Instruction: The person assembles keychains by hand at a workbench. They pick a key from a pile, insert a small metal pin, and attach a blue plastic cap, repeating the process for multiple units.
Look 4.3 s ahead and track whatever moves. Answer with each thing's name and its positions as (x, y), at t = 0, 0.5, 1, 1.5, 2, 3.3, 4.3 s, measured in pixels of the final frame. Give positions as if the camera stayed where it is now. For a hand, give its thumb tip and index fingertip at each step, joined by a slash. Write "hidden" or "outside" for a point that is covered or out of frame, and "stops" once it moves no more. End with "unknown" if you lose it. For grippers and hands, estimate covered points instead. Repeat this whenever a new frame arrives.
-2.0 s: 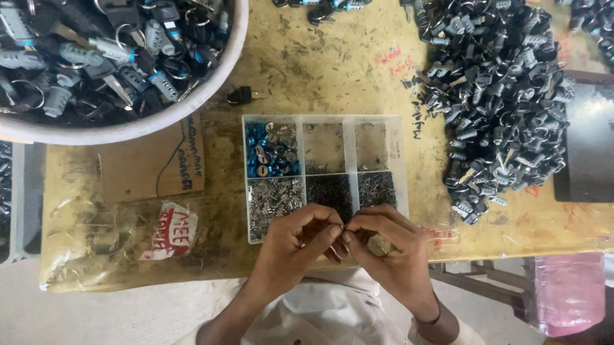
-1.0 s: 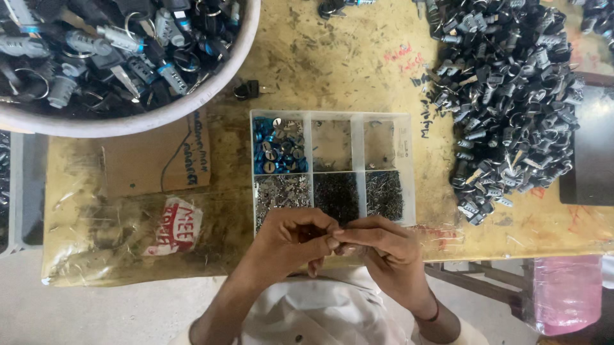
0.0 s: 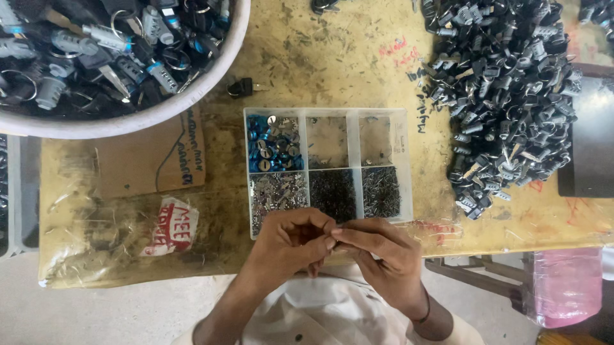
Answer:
grey lock cylinder: hidden hidden hidden (429, 135) (425, 146) (455, 149) (358, 223)
black-headed keys on a ring: hidden hidden hidden (417, 139) (417, 143) (451, 168) hidden
small silver metal plate: (334, 237) (336, 244) (343, 244) (343, 244) (344, 237) (342, 231) (348, 227)
left hand: (334, 239)/(336, 237) (330, 247)/(335, 240) (335, 244)/(342, 240) (338, 244)/(342, 240) (335, 237)/(343, 233) (333, 233)/(341, 223) (340, 231)/(346, 220)
right hand: (343, 244)/(342, 232) (344, 248)/(344, 237) (442, 112)/(460, 95) (429, 146)/(433, 126) (415, 153)/(422, 134) (466, 156)/(456, 137) (355, 237)/(367, 215)

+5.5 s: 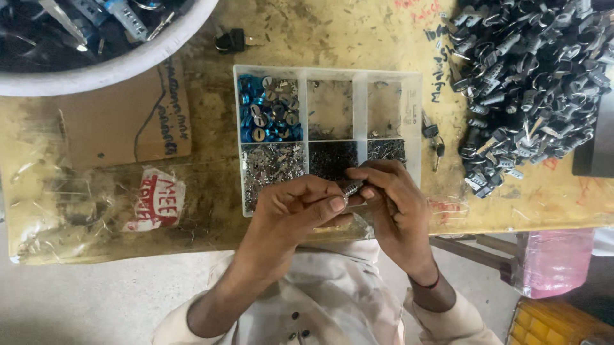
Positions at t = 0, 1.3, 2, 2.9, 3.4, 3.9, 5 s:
grey lock cylinder: (352, 189) (355, 225) (345, 204) (326, 200) (345, 201) (345, 217) (343, 191)
black-headed keys on a ring: (435, 142) (435, 142) (435, 142) (435, 142) (435, 142) (435, 142) (358, 194)
blue cap: hidden hidden hidden (315, 102) (369, 195) (350, 218) (349, 191)
small silver metal plate: (344, 199) (347, 224) hidden hidden hidden hidden hidden
left hand: (335, 202)/(344, 197) (340, 225)/(341, 225) (344, 216)/(342, 204) (319, 218)/(327, 206) (325, 221)/(345, 202) (339, 244)/(357, 218) (324, 213)/(339, 189)
right hand: (371, 187)/(361, 172) (372, 215)/(354, 206) (369, 225)/(354, 197) (320, 107)/(310, 94) (369, 211)/(367, 187) (357, 222)/(357, 198) (372, 205)/(367, 185)

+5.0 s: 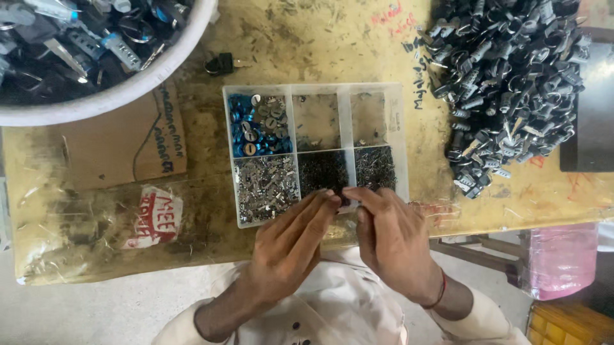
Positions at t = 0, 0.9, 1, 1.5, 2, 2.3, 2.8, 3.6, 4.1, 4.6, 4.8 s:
small silver metal plate: hidden hidden (279, 196) (296, 201) (313, 207) (326, 195) (333, 192) (334, 193) (328, 195) (331, 199) (334, 203)
left hand: (317, 221)/(329, 196) (277, 214)/(280, 195) (271, 208)/(268, 197) (264, 203)/(259, 199) (309, 210)/(312, 198) (316, 201)/(319, 187) (324, 200)/(328, 181) (325, 204)/(326, 186) (319, 199)/(321, 189) (321, 203)/(325, 191) (325, 209)/(330, 193)
right hand: (364, 210)/(357, 191) (383, 184)/(382, 155) (330, 205)/(331, 189) (335, 197)/(329, 184) (338, 185)/(337, 174) (343, 183)/(339, 186) (340, 185)/(326, 190) (340, 189)/(320, 196) (343, 190)/(330, 186) (338, 201)/(333, 194) (339, 205)/(334, 199)

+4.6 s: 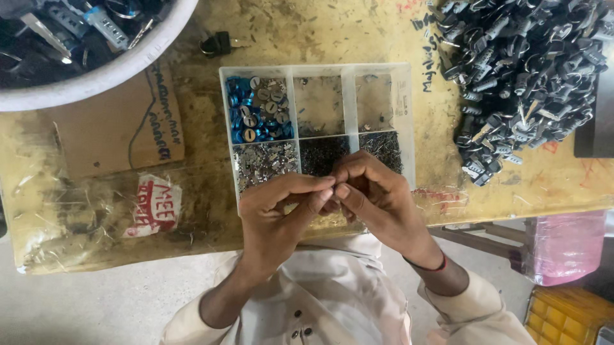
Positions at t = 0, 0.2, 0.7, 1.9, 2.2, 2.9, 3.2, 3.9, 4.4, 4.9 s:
small silver metal plate: (334, 187) (338, 191) (341, 190) (332, 203) (331, 201) (338, 192) (330, 190) (350, 199) (347, 207) (333, 215)
thin metal pin: hidden hidden hidden hidden hidden hidden (395, 155) (354, 201) (350, 208) hidden
left hand: (324, 191)/(328, 179) (328, 197)/(334, 180) (327, 196)/(330, 181) (327, 205)/(330, 200) (326, 204)/(329, 199) (331, 196)/(337, 190) (323, 195)/(328, 191) (342, 203)/(346, 198) (339, 210)/(341, 203) (334, 223)/(335, 219)
right hand: (341, 189)/(336, 182) (343, 193)/(337, 187) (349, 189)/(345, 182) (384, 170)/(384, 163) (390, 162)/(393, 153) (383, 181)/(384, 172) (400, 160)/(402, 150) (358, 214)/(363, 207) (357, 210)/(359, 203) (345, 225)/(343, 215)

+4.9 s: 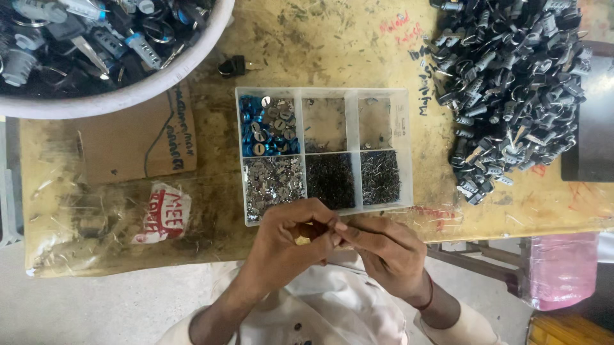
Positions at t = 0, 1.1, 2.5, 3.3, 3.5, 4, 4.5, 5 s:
grey lock cylinder: hidden (432, 154) (357, 216) (346, 209) (371, 200) (354, 211) (352, 205) (370, 190)
left hand: (335, 235)/(336, 231) (321, 238)/(325, 233) (330, 218)/(337, 207) (330, 217)/(338, 214) (329, 216)/(339, 212) (336, 218)/(340, 215) (344, 207)/(346, 203) (366, 204)/(362, 197)
right hand: (345, 238)/(345, 228) (426, 172)/(421, 155) (401, 225)/(381, 213) (359, 211)/(349, 193) (382, 197)/(365, 181) (359, 213)/(352, 196) (369, 204)/(354, 194) (366, 192)/(378, 180)

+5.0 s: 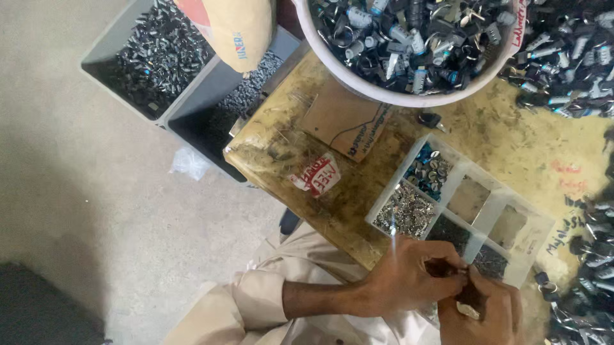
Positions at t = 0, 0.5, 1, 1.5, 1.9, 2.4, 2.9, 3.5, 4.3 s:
grey lock cylinder: (464, 275) (452, 261) (440, 247) (445, 250) (440, 250) (439, 269) (437, 263) (434, 255) (445, 264)
black-headed keys on a ring: (547, 287) (547, 287) (547, 287) (547, 287) (547, 287) (547, 287) (547, 287) (537, 285) (481, 287)
blue cap: hidden hidden hidden hidden (455, 172) (440, 271) (440, 269) (438, 257) (449, 270)
left hand: (465, 281)/(463, 273) (452, 257)/(472, 247) (417, 257)/(446, 252) (416, 261)/(447, 252) (406, 262)/(442, 252) (416, 275)/(440, 268) (411, 259)/(437, 253) (422, 253)/(446, 244) (421, 264)/(456, 252)
right hand: (451, 277)/(471, 275) (502, 231)/(509, 219) (508, 223)/(512, 214) (467, 186)/(469, 179) (456, 182)/(459, 174) (443, 276)/(440, 266) (451, 272)/(467, 251) (521, 289)/(547, 279) (471, 290)/(492, 282)

